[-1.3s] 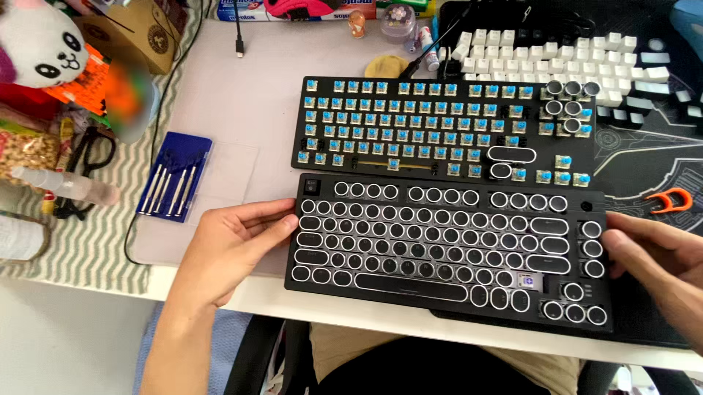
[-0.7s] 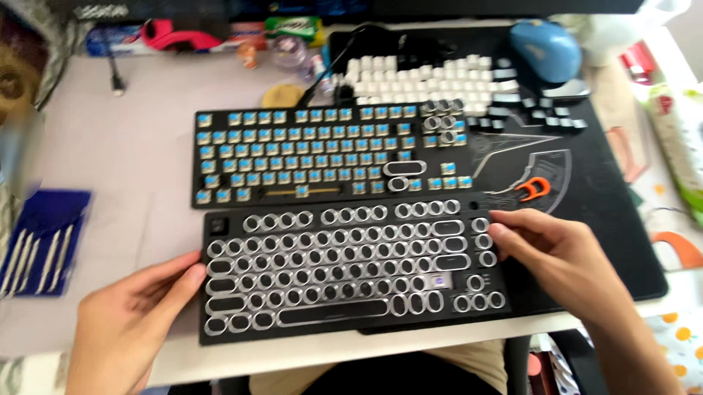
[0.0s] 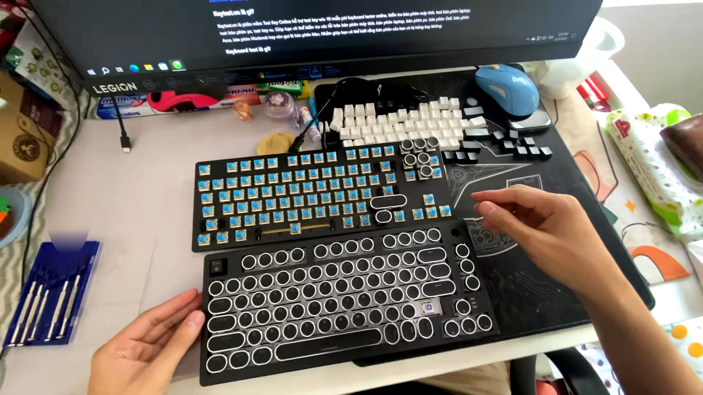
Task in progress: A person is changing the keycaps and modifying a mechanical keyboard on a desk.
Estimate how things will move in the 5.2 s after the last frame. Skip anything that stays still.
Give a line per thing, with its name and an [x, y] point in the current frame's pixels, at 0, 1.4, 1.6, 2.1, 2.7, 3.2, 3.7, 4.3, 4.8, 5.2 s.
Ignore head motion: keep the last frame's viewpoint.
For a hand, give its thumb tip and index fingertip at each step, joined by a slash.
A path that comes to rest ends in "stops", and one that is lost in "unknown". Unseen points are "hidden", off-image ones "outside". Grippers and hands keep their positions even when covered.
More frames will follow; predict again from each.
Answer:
black rectangular Shift keycap: hidden [436, 296] [429, 309] [428, 308] [425, 307] [427, 306] [432, 308] stops
right hand: [484, 210]/[473, 200] [466, 315]/[449, 302] [454, 323]/[442, 312] [451, 320]/[435, 310] [444, 322]/[439, 312] [475, 326]/[444, 311] outside outside [459, 346]/[450, 328] [440, 352]/[436, 312]

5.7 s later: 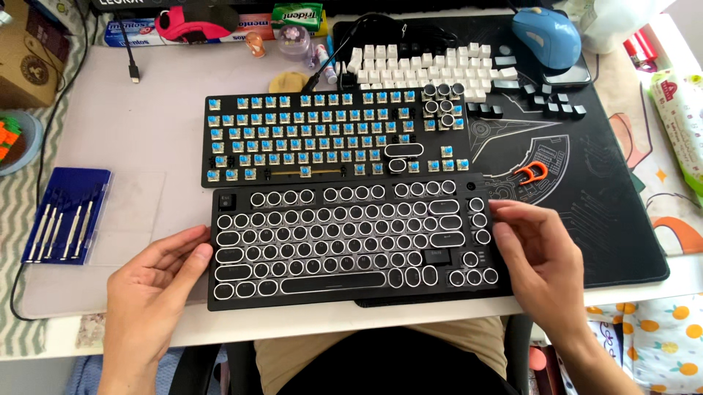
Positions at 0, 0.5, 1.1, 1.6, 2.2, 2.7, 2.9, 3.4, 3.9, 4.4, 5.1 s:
left hand: [207, 252]/[205, 229] [208, 253]/[206, 230] [209, 254]/[206, 230] [208, 252]/[206, 230] [208, 254]/[206, 230] [209, 254]/[206, 230] [209, 253]/[206, 231] [209, 252]/[207, 230] [230, 256]/[196, 217] [206, 264]/[208, 243] [210, 266]/[210, 244]
right hand: [501, 232]/[500, 219] [495, 228]/[492, 221] [495, 228]/[492, 222] [500, 227]/[495, 216] [499, 230]/[498, 216] [495, 228]/[492, 222] [496, 229]/[493, 223] [498, 230]/[495, 219] [514, 252]/[503, 230] [504, 255]/[487, 240] [503, 253]/[487, 234]

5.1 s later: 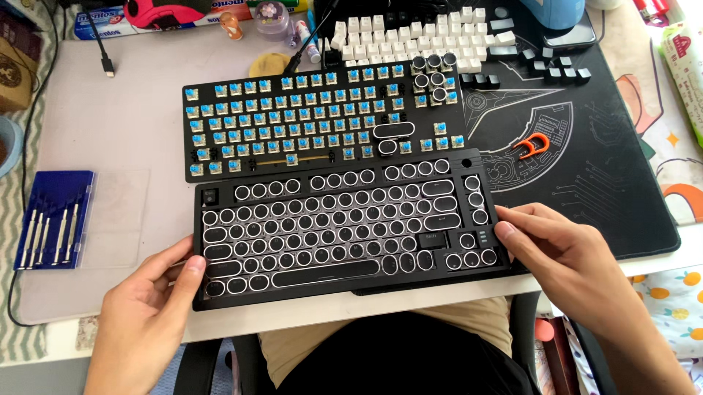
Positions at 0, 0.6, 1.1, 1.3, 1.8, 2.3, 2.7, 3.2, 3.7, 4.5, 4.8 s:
oblong black keycap with silver rim: [393, 129] [393, 129] [393, 129] [393, 130] [397, 130] [396, 128] [396, 128] [406, 147] [424, 240] stops
left hand: [199, 264]/[199, 240] [200, 267]/[198, 240] [197, 242]/[195, 220] [204, 205]/[205, 186] [358, 165]/[360, 143] [375, 186]/[362, 135] [384, 190]/[360, 133] [352, 169]/[360, 125] [407, 265]/[399, 235] [410, 249]/[401, 235] [413, 248]/[404, 234]
right hand: [502, 233]/[485, 213] [498, 242]/[487, 212] [451, 146]/[444, 136] [408, 131]/[394, 119] [396, 143]/[401, 128] [398, 140]/[394, 128] [397, 138]/[393, 125] [411, 166]/[401, 134] [436, 254]/[435, 245] [465, 243]/[461, 238] [464, 251]/[451, 241]

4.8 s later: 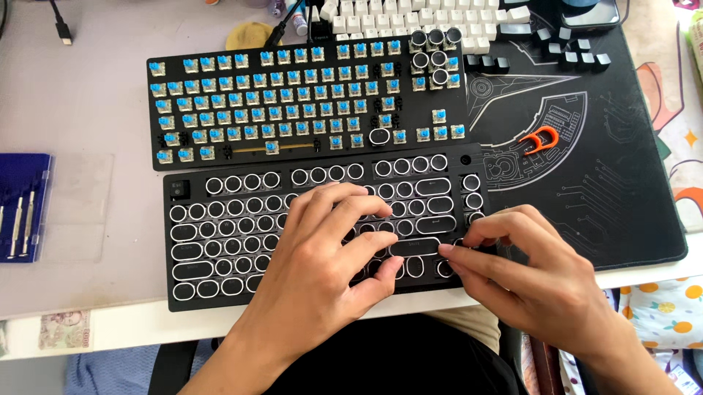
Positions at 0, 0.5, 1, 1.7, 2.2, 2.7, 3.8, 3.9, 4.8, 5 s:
black keyboard top frame: [327, 227] [327, 227] [327, 227] [326, 224] [330, 222] [266, 92] [306, 98] stops
oblong black keycap with silver rim: [415, 247] [415, 247] [405, 236] [545, 180] [550, 183] stops
left hand: [400, 258]/[391, 242] [401, 258]/[394, 241] [391, 252]/[382, 236] [148, 253]/[159, 229] [131, 263]/[142, 235] [70, 119]/[119, 128] [418, 290]/[409, 206] stops
right hand: [457, 260]/[444, 250] [457, 259]/[444, 249] [464, 254]/[467, 220] [549, 197]/[550, 190] [527, 221]/[515, 212] [426, 91]/[427, 76] [432, 241]/[480, 300] [428, 243]/[465, 292] [424, 237]/[428, 255] [425, 237]/[432, 252]

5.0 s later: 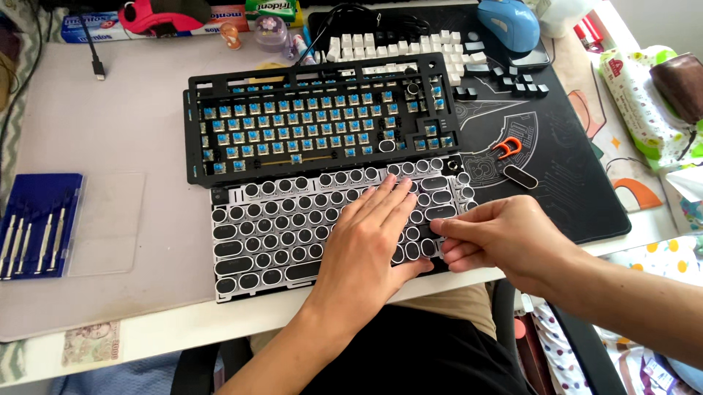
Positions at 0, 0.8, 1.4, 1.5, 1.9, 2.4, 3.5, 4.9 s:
black rectangular Shift keycap: [431, 229] [386, 207] [384, 221] [385, 221] [386, 221] [370, 223] hidden hidden
oblong black keycap with silver rim: [520, 177] [520, 177] [520, 177] [520, 177] [520, 177] [520, 177] [433, 227] [429, 225]
round black keycap with silver rim: [412, 234] [412, 234] [413, 232] [414, 232] [424, 221] [484, 137] [479, 123] [479, 123]
left hand: [428, 268]/[416, 193] [389, 217]/[398, 194] [395, 223]/[394, 204] [395, 223]/[395, 200] [395, 223]/[393, 213] [378, 219]/[380, 222] [396, 244]/[380, 259] [408, 265]/[405, 268]
right hand: [432, 222]/[438, 236] [421, 229]/[429, 255] [405, 229]/[426, 260] [406, 230]/[427, 260] [426, 223]/[435, 255] [482, 133]/[489, 139] [449, 245]/[439, 234] [464, 244]/[437, 231]

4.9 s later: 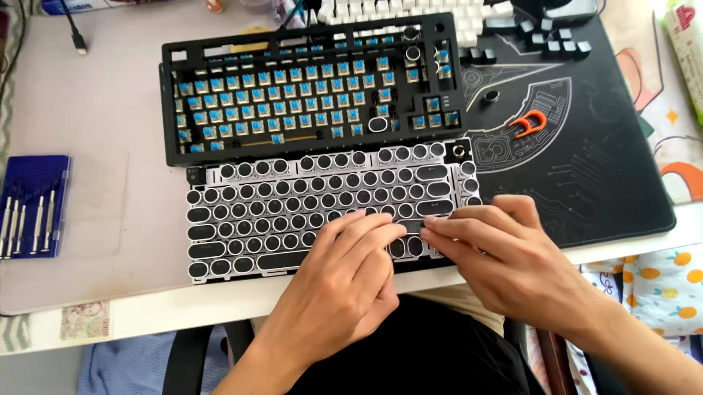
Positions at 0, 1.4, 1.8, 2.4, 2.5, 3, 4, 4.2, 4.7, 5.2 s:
oblong black keycap with silver rim: [413, 226] [415, 228] [415, 229] [422, 226] [424, 227] [423, 227] [412, 230] [412, 228] [412, 234] [422, 237]
left hand: [386, 271]/[382, 274] [392, 247]/[378, 261] [396, 243]/[395, 238] [402, 241]/[398, 238] [403, 240]/[398, 239] [401, 239]/[388, 256] [390, 253]/[382, 260] [382, 252]/[389, 246] [384, 256]/[390, 253] [400, 242]/[390, 252]
right hand: [455, 248]/[426, 231] [438, 237]/[437, 233] [453, 237]/[434, 229] [450, 236]/[443, 227] [450, 239]/[444, 230] [446, 235]/[438, 226] [434, 239]/[424, 235] [441, 244]/[425, 238] [454, 240]/[425, 242] [458, 240]/[438, 240]

